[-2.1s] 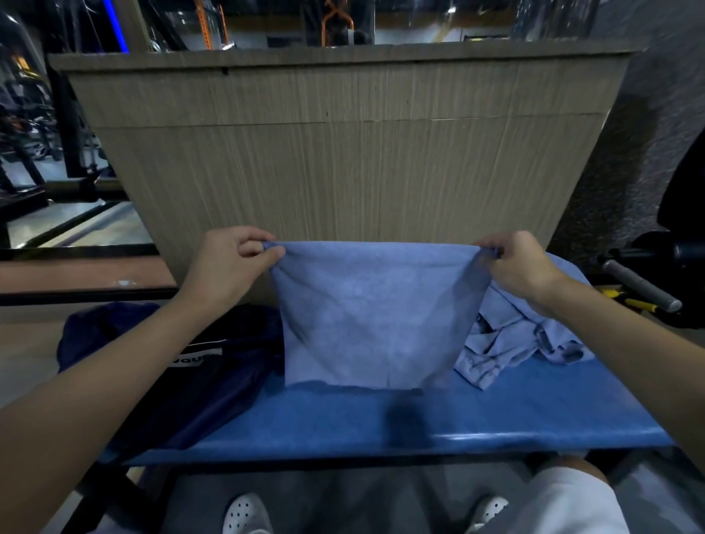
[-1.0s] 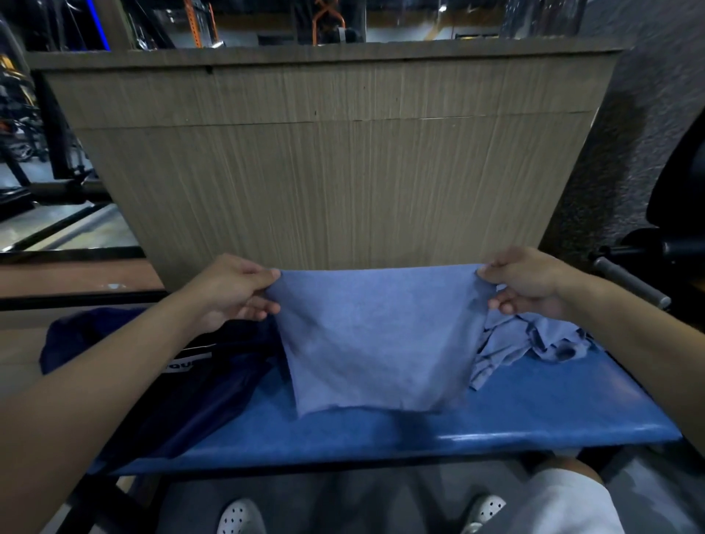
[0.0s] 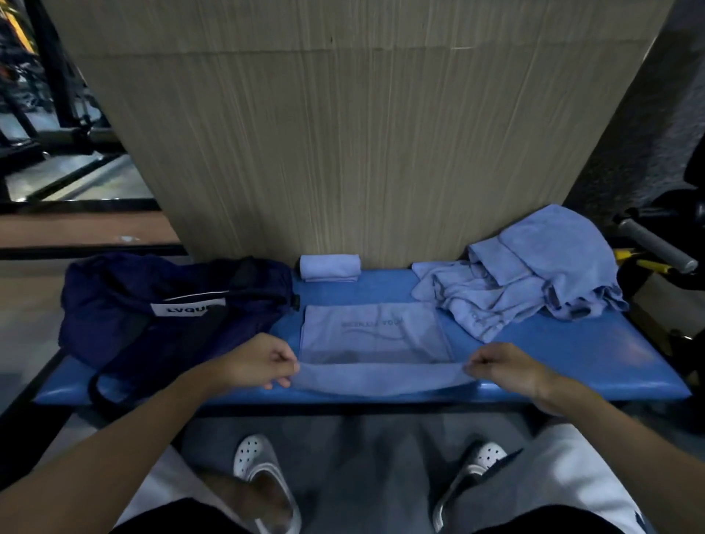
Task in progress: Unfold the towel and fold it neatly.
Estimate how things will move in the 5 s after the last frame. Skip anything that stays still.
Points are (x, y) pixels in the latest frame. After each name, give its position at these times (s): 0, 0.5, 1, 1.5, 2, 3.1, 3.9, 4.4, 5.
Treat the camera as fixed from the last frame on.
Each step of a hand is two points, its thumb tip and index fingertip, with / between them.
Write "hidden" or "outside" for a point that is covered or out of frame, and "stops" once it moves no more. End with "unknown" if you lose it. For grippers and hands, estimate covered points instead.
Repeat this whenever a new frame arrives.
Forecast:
blue Yoga Fitness towel: (377, 350) (378, 356) (378, 356) (381, 361) (381, 357) (380, 362) (407, 360) (407, 366) (406, 328)
left hand: (295, 365)/(293, 372) (320, 355)/(323, 356) (322, 330)/(325, 322) (338, 334)/(330, 302) (337, 320)/(331, 314) (321, 330)/(315, 336) (318, 333)/(316, 336) (334, 333)/(334, 334) (317, 283)/(315, 279)
right hand: (465, 371)/(472, 378) (436, 351)/(429, 351) (434, 329)/(432, 329) (429, 332)/(426, 299) (432, 326)/(436, 319) (434, 331)/(441, 333) (479, 301)/(486, 300) (486, 321)/(492, 322) (509, 262)/(509, 260)

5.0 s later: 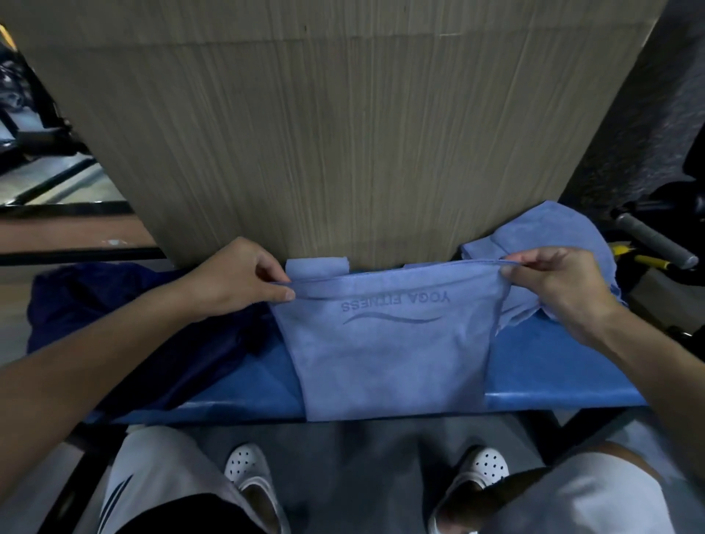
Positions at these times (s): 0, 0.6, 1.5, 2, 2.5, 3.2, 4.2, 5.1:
blue Yoga Fitness towel: (391, 342) (383, 305) (396, 294) (390, 269) (390, 265) (391, 271) (379, 286) (375, 373)
left hand: (294, 296)/(291, 292) (272, 236)/(278, 243) (269, 222)/(278, 220) (252, 183)/(263, 186) (261, 186)/(266, 185) (261, 187)/(262, 189) (273, 206)/(279, 211) (280, 395)/(276, 399)
right hand: (501, 269)/(501, 267) (518, 229)/(521, 250) (551, 205)/(550, 211) (551, 178)/(547, 176) (547, 170)/(539, 167) (548, 167)/(547, 181) (502, 199)/(500, 209) (479, 401)/(488, 415)

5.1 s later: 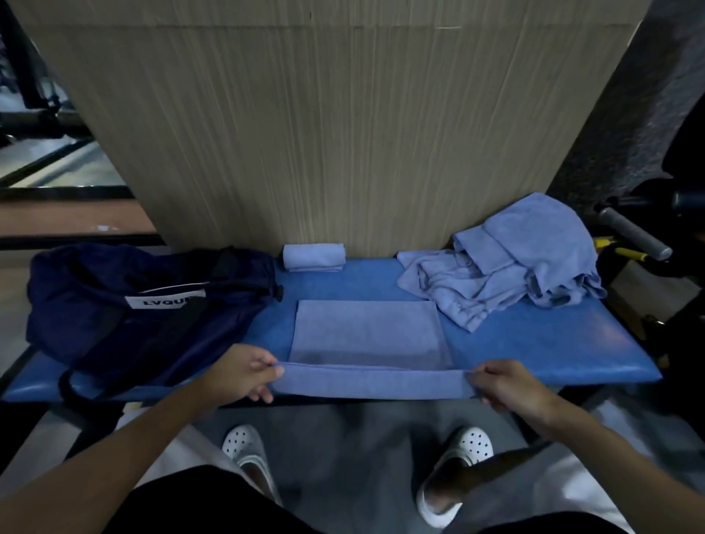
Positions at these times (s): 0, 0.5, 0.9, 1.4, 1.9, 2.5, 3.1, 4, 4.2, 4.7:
blue Yoga Fitness towel: (371, 350) (370, 338) (370, 335) (371, 336) (370, 333) (371, 332) (372, 334) (355, 343) stops
left hand: (280, 371)/(277, 375) (290, 317)/(287, 321) (291, 308)/(285, 308) (291, 312)/(284, 311) (356, 330)/(358, 313) (368, 323)/(366, 297) (341, 329)/(336, 305) (344, 323)/(340, 331) (338, 309)/(330, 297) (340, 294)/(327, 293)
right hand: (468, 376)/(477, 389) (451, 316)/(450, 324) (441, 303)/(445, 313) (441, 308)/(443, 315) (393, 324)/(398, 314) (381, 331)/(385, 313) (403, 321)/(413, 310) (381, 320)/(374, 301) (378, 316)/(371, 296) (375, 301)/(384, 295)

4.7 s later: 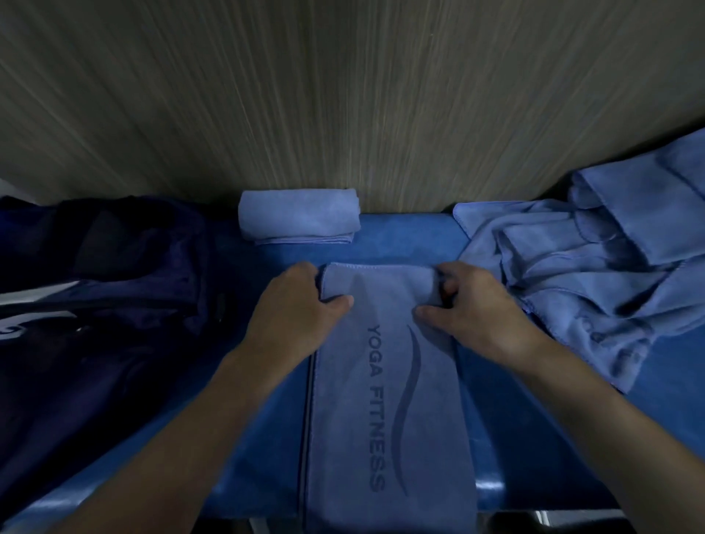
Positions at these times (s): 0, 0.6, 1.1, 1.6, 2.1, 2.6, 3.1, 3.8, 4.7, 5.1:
blue Yoga Fitness towel: (388, 394) (395, 387) (397, 405) (398, 412) (399, 413) (397, 413) (400, 402) (401, 417) (401, 389) (402, 397)
left hand: (350, 294)/(326, 289) (341, 274)/(336, 261) (327, 311)/(336, 306) (325, 327)/(336, 332) (350, 323)/(338, 314) (355, 335)/(344, 292) (367, 329)/(356, 313) (371, 372)/(373, 333) (393, 368)/(397, 331) (392, 399)/(396, 344)
right hand: (416, 307)/(434, 294) (428, 287)/(431, 281) (450, 307)/(441, 307) (453, 322)/(442, 322) (431, 326)/(449, 313) (428, 343)/(437, 293) (428, 360)/(446, 319) (439, 380)/(426, 313) (416, 381)/(458, 379) (410, 419)/(412, 358)

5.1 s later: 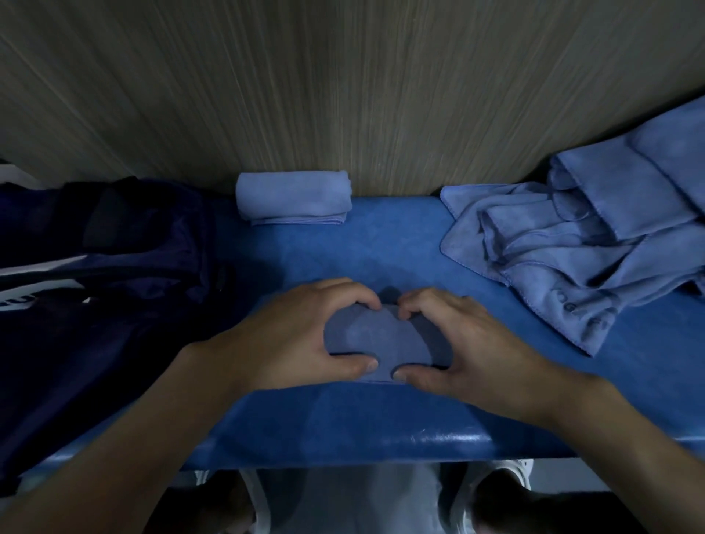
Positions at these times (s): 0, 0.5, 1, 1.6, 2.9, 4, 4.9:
blue Yoga Fitness towel: (383, 342) (391, 239) (387, 202) (380, 196) (394, 197) stops
rolled blue towel: (294, 197) (295, 191) (282, 195) (276, 190) (281, 199) stops
loose blue towel: (639, 171) (639, 171) (639, 171) (639, 171) (703, 169) (544, 288) (541, 304)
left hand: (378, 358)/(383, 311) (296, 222)/(320, 171) (302, 229)/(316, 177) (330, 213)/(330, 178) outside (515, 280)/(518, 289) (572, 315)/(577, 320)
right hand: (394, 375)/(396, 321) (407, 254)/(416, 217) (407, 211)/(415, 180) (410, 211)/(419, 186) outside outside outside/(658, 397)

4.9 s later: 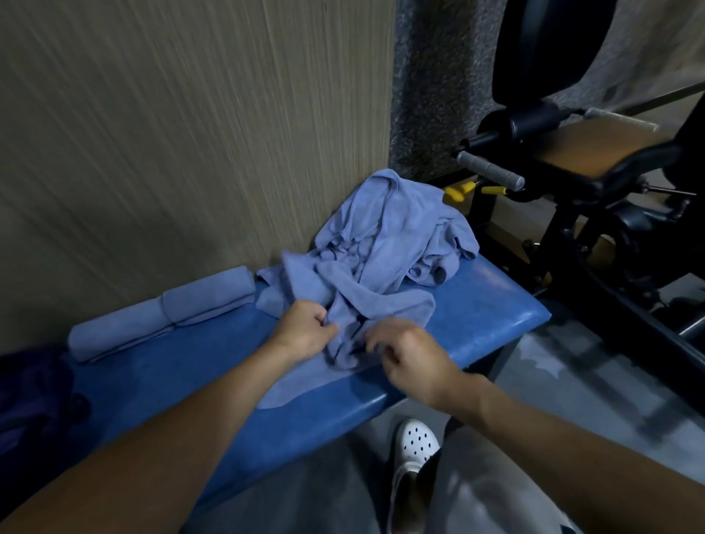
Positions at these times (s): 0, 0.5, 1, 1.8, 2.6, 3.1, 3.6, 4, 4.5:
loose blue towel: (347, 325) (329, 326) (228, 317) (60, 392) (81, 371) (90, 377) (100, 352) (112, 366) (118, 347)
left hand: (330, 327)/(315, 331) (263, 308)/(278, 311) (35, 268)/(62, 271) outside outside outside outside outside outside
right hand: (391, 351)/(369, 356) (380, 291)/(392, 301) (298, 224)/(307, 207) (195, 244)/(189, 224) (228, 242)/(231, 243) (207, 216)/(194, 190) (227, 205)/(219, 200) (230, 179)/(232, 181) (247, 195)/(236, 194)

